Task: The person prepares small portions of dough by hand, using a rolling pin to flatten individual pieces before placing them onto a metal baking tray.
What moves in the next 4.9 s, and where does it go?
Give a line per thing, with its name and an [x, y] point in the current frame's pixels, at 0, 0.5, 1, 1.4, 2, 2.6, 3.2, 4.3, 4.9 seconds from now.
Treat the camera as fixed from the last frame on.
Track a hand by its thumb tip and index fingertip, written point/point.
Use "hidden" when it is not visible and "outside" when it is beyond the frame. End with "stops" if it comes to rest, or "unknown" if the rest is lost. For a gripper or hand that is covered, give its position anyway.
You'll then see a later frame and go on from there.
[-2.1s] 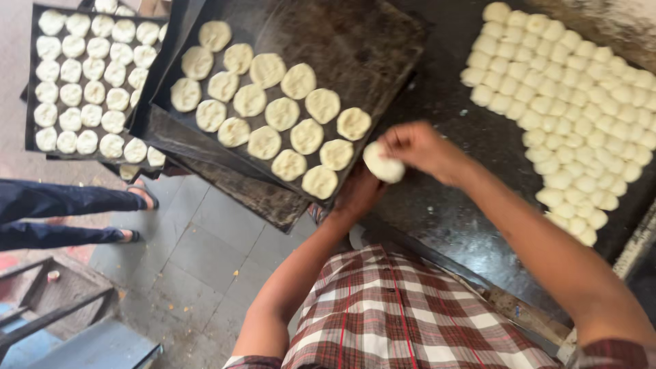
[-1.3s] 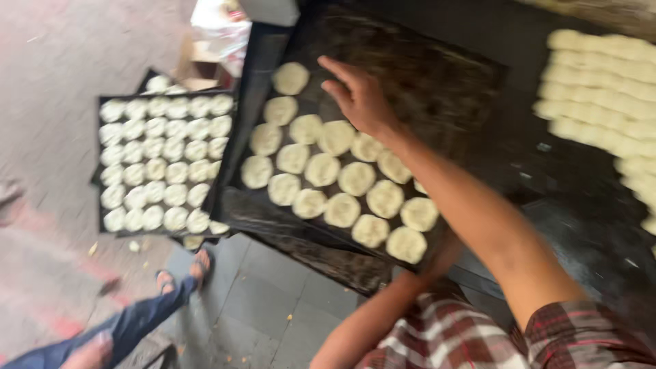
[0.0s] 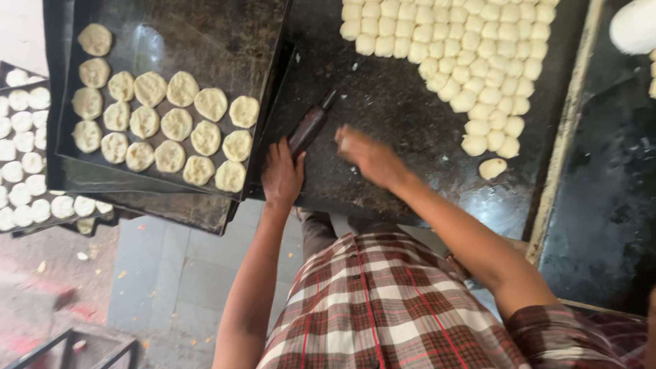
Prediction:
dark wooden rolling pin: [311, 124] [332, 148] [337, 175] [320, 135] [312, 140] [305, 144] [319, 130] [348, 148] hidden
small pale dough piece: hidden [347, 162] [352, 159] [344, 173] [125, 57] [141, 58] stops
small pale dough piece: [474, 145] [474, 145] [474, 145] [474, 145] [474, 145] [474, 145] [390, 147] [358, 164] [312, 162]
left hand: [305, 152]/[285, 136] [327, 162]/[310, 143] [330, 182]/[317, 157] [313, 160]/[296, 141] [331, 179]/[329, 160] [297, 163]/[278, 149] [315, 151]/[292, 136] [345, 159]/[328, 136] [324, 167]/[306, 146]
right hand: [343, 154]/[336, 137] [363, 138]/[363, 120] [372, 153]/[380, 130] [338, 168]/[338, 167] [134, 31]/[142, 42] [427, 141]/[439, 135] [390, 162]/[386, 135] [375, 128]/[377, 127] [313, 153]/[314, 151]

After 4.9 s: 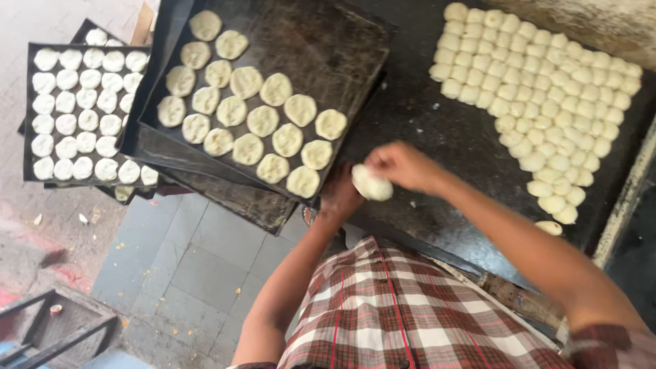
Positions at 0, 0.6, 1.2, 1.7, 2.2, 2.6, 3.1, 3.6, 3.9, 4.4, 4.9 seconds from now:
dark wooden rolling pin: hidden hidden [369, 169] [380, 154] [386, 156] [404, 178] [379, 165] [363, 187] [362, 179] [360, 166] [374, 162]
small pale dough piece: [372, 182] [240, 65] [267, 46] stops
small pale dough piece: hidden hidden [535, 171] [436, 168] [428, 178] [419, 193] [419, 187] [291, 59] [283, 60] [307, 51] [307, 51]
small pale dough piece: hidden hidden hidden hidden hidden hidden hidden hidden hidden [560, 170] [451, 180]
left hand: [369, 188]/[354, 164] [369, 200]/[363, 171] [364, 181]/[348, 162] [371, 176]/[355, 158] [385, 173]/[364, 153] [404, 190]/[387, 163] [371, 183]/[354, 165] [367, 193]/[359, 172] [363, 196]/[355, 176] [353, 182]/[337, 162] [369, 180]/[349, 160]
right hand: [371, 174]/[370, 172] [258, 77]/[244, 67] [536, 179]/[535, 160] [439, 172]/[435, 156] [392, 212]/[416, 174] [434, 149]/[432, 144] [419, 181]/[422, 171] [302, 67]/[288, 57] [289, 76]/[274, 54] [521, 174]/[554, 157] [441, 181]/[448, 158]

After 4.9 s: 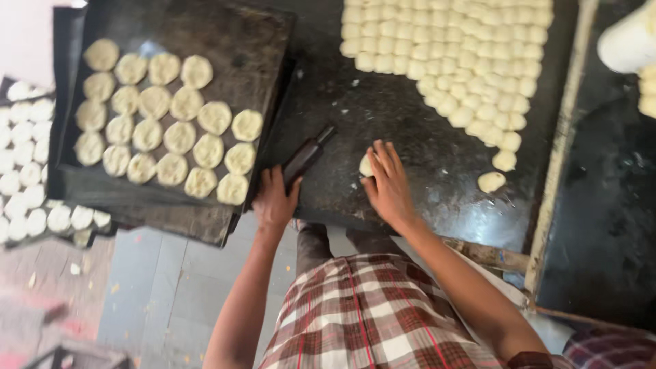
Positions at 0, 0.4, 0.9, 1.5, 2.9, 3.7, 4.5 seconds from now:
dark wooden rolling pin: [302, 160] [306, 160] [333, 164] [305, 161] [299, 141] [322, 149] [317, 164]
small pale dough piece: [369, 165] [348, 172] [347, 179] [343, 190] [220, 84] stops
small pale dough piece: [491, 181] [491, 181] [491, 181] [491, 181] [360, 147] [348, 168] [359, 185]
left hand: [301, 179]/[277, 164] [306, 181]/[283, 164] [331, 178]/[312, 151] [302, 179]/[284, 163] [297, 168]/[276, 153] [325, 169]/[303, 151] [311, 179]/[292, 161]
right hand: [366, 167]/[367, 143] [348, 182]/[345, 147] [361, 132]/[359, 126] [334, 182]/[336, 176] [361, 164]/[353, 141] [345, 161]/[349, 154] [357, 186]/[358, 179]

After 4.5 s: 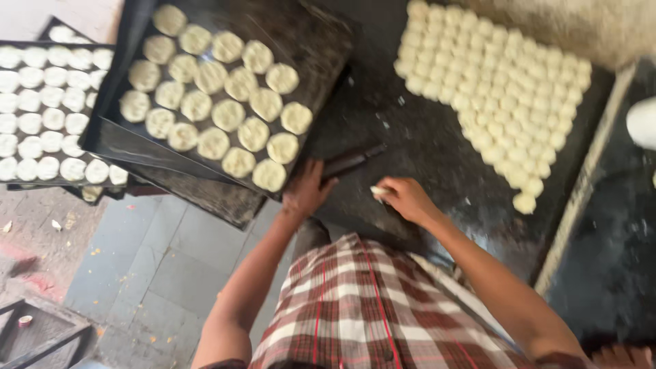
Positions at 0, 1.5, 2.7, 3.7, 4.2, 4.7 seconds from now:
dark wooden rolling pin: [343, 164] [332, 147] [366, 159] hidden [347, 163] [349, 147]
small pale dough piece: [379, 192] [311, 79] stops
small pale dough piece: hidden [405, 158] [373, 174] [195, 0] outside outside
left hand: [335, 177]/[319, 156] [329, 164]/[308, 148] [362, 170]/[348, 141] [328, 178]/[323, 158] [332, 178]/[322, 158] [344, 162]/[326, 146]
right hand: [379, 191]/[381, 185] [407, 176]/[418, 153] [396, 138]/[395, 133] outside [420, 115]/[428, 101] [464, 107]/[470, 93]

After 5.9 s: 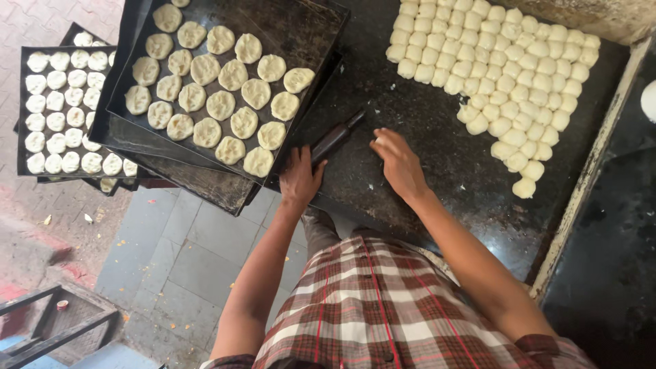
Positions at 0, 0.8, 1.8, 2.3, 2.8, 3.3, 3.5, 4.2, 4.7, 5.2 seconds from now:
dark wooden rolling pin: [329, 142] [335, 143] [332, 154] [332, 148] [333, 143] [334, 138] [337, 140] [350, 141] [359, 172] hidden
small pale dough piece: [381, 140] [379, 159] [370, 172] [192, 26] [201, 19] stops
small pale dough piece: hidden hidden hidden hidden hidden hidden [403, 156] [377, 165] [382, 165] [333, 153]
left hand: [324, 160]/[306, 145] [332, 162]/[314, 145] [323, 170]/[309, 153] [316, 175]/[312, 162] [320, 176]/[314, 159] [326, 160]/[309, 144] [329, 158]/[312, 142] [347, 160]/[330, 142] [345, 176]/[339, 152] [326, 171]/[312, 150]
right hand: [386, 156]/[373, 141] [355, 194]/[370, 158] [360, 166]/[359, 161] [195, 26]/[184, 29] [291, 92]/[295, 90] [409, 147]/[405, 134] [400, 158]/[403, 134] [380, 163]/[383, 141] [398, 156]/[410, 138] [317, 139]/[317, 136]

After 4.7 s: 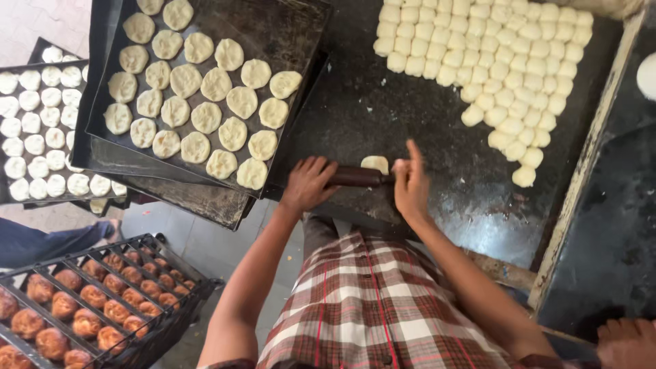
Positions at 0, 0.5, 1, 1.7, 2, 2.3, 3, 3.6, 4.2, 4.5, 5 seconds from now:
dark wooden rolling pin: [355, 176] hidden hidden [338, 144] [339, 146] [337, 149] [349, 158] [343, 159] [343, 167] [329, 170] [337, 146]
small pale dough piece: [375, 166] [325, 156] [214, 21] stops
small pale dough piece: hidden hidden hidden [414, 138] [396, 151] [383, 161] [388, 161] [241, 43] [242, 38] stops
left hand: [339, 181]/[333, 156] [319, 175]/[304, 154] [331, 189]/[324, 168] [331, 166]/[312, 150] [334, 166]/[315, 149] [337, 167]/[317, 147] [342, 173]/[330, 151] [334, 176]/[322, 157] [337, 180]/[327, 161] [323, 185]/[315, 174] [331, 163]/[312, 148]
right hand: [394, 159]/[405, 141] [310, 145]/[310, 142] [243, 46]/[240, 35] [412, 158]/[413, 138] [394, 147]/[381, 137] [366, 194]/[377, 154] [403, 151]/[411, 138] [259, 55]/[250, 48] [222, 54]/[222, 18] [296, 69]/[300, 41] [494, 118]/[496, 100]

